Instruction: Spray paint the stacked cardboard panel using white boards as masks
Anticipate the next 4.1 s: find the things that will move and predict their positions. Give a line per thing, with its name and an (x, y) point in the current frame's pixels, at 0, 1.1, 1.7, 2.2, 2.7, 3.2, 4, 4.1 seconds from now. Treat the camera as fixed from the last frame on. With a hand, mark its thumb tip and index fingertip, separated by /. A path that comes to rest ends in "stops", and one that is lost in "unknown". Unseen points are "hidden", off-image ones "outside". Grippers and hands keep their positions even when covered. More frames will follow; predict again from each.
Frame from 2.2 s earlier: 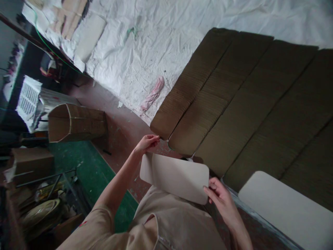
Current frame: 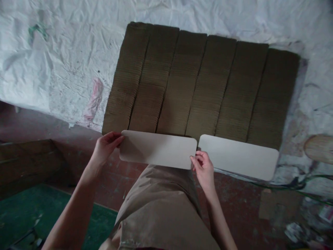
white rounded masking board: (158, 149) (164, 144) (164, 144) (164, 143) (164, 144) (160, 143) (158, 141) (158, 141)
left hand: (125, 138)/(123, 137) (133, 134)/(129, 131) (133, 133)/(130, 130) (133, 133)/(130, 129) (134, 133)/(131, 129) (157, 142)/(159, 136) (174, 145)/(178, 139) (180, 148)/(185, 141)
right hand: (192, 156)/(195, 155) (196, 149)/(198, 150) (195, 150)/(197, 151) (195, 150)/(198, 150) (193, 148)/(194, 143) (193, 147)/(191, 143) outside outside

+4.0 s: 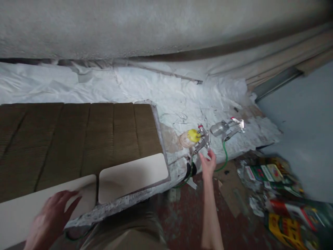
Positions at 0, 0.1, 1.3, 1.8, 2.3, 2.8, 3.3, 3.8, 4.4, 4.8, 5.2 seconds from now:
spray gun with yellow-topped cup: (196, 139) (196, 139) (186, 201) (171, 219) (174, 221) (176, 221) (168, 232) (179, 226) (173, 232) (175, 230) (164, 238)
left hand: (78, 202)/(86, 189) (85, 199)/(92, 187) (115, 186)/(127, 176) (118, 184)/(128, 175) (117, 183)/(127, 174) stops
right hand: (201, 153)/(207, 150) (201, 147)/(206, 143) (187, 208)/(188, 199) (169, 229)/(174, 215) (172, 231)/(174, 217) (174, 233)/(177, 217) (166, 244)/(168, 230) (178, 237)/(180, 221) (171, 243)/(174, 226) (172, 242)/(176, 227) (162, 249)/(164, 236)

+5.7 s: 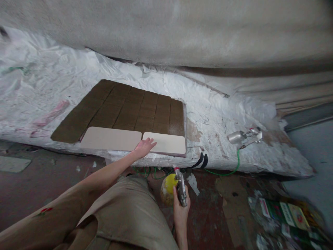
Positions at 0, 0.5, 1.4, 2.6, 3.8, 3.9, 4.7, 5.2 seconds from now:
spray gun with yellow-topped cup: (176, 186) (169, 184) (166, 183) (167, 178) (179, 176) (181, 176) (193, 183) (194, 186)
right hand: (175, 189)/(177, 184) (167, 187)/(169, 183) (165, 184)/(168, 177) (164, 180)/(168, 175) (177, 178)/(180, 174) (180, 178)/(182, 175) (192, 185)/(195, 181) (192, 188)/(197, 182)

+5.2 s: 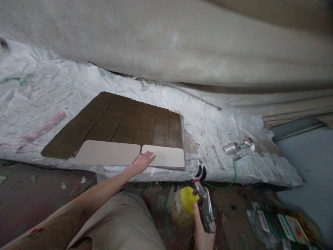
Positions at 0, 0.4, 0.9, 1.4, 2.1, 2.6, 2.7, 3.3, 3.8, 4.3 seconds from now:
spray gun with yellow-topped cup: (195, 203) (194, 205) (188, 206) (194, 208) (194, 212) (192, 201) (193, 198) (187, 189) (186, 180) (190, 172)
right hand: (194, 206)/(197, 199) (193, 207)/(196, 202) (186, 209)/(187, 203) (194, 211)/(197, 206) (193, 214)/(195, 213) (191, 200)/(194, 197) (192, 199)/(195, 195) (186, 188)/(190, 185) (185, 178)/(188, 178) (190, 170)/(193, 169)

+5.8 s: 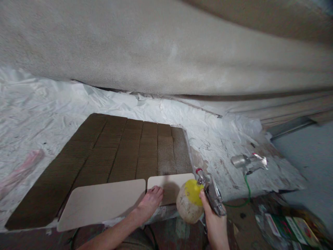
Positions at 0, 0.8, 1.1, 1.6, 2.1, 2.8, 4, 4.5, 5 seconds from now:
spray gun with yellow-topped cup: (200, 194) (191, 193) (189, 196) (193, 204) (188, 218) (179, 232) (193, 229) (191, 234) (189, 229)
left hand: (156, 199)/(160, 196) (156, 198)/(161, 195) (158, 198)/(162, 195) (157, 198)/(160, 196) (157, 197)/(162, 192) (157, 197)/(162, 196) outside outside outside
right hand: (200, 193)/(201, 190) (189, 193)/(191, 189) (187, 196)/(188, 192) (192, 203)/(193, 198) (186, 218)/(188, 209) (177, 234)/(180, 226) (196, 242)/(194, 228) (193, 242)/(192, 229) (190, 238)/(189, 228)

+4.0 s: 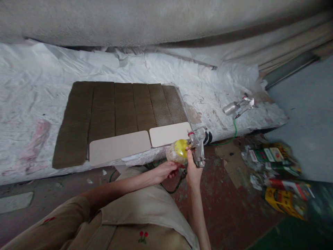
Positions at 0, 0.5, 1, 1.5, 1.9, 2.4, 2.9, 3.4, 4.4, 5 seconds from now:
spray gun with yellow-topped cup: (188, 149) (188, 153) (186, 151) (184, 152) (178, 153) (178, 153) (177, 153) (178, 153) (182, 153) (184, 157)
left hand: (183, 167)/(179, 171) (186, 170)/(183, 171) (185, 169)/(183, 170) (155, 145)/(159, 144) (152, 142)/(158, 139) stops
right hand: (189, 151)/(189, 147) (188, 153)/(187, 150) (185, 152)/(186, 150) (184, 153)/(185, 149) (178, 152)/(178, 149) (178, 152)/(178, 149) (177, 151)/(177, 150) (177, 152)/(177, 150) (182, 152)/(184, 150) (183, 155)/(184, 154)

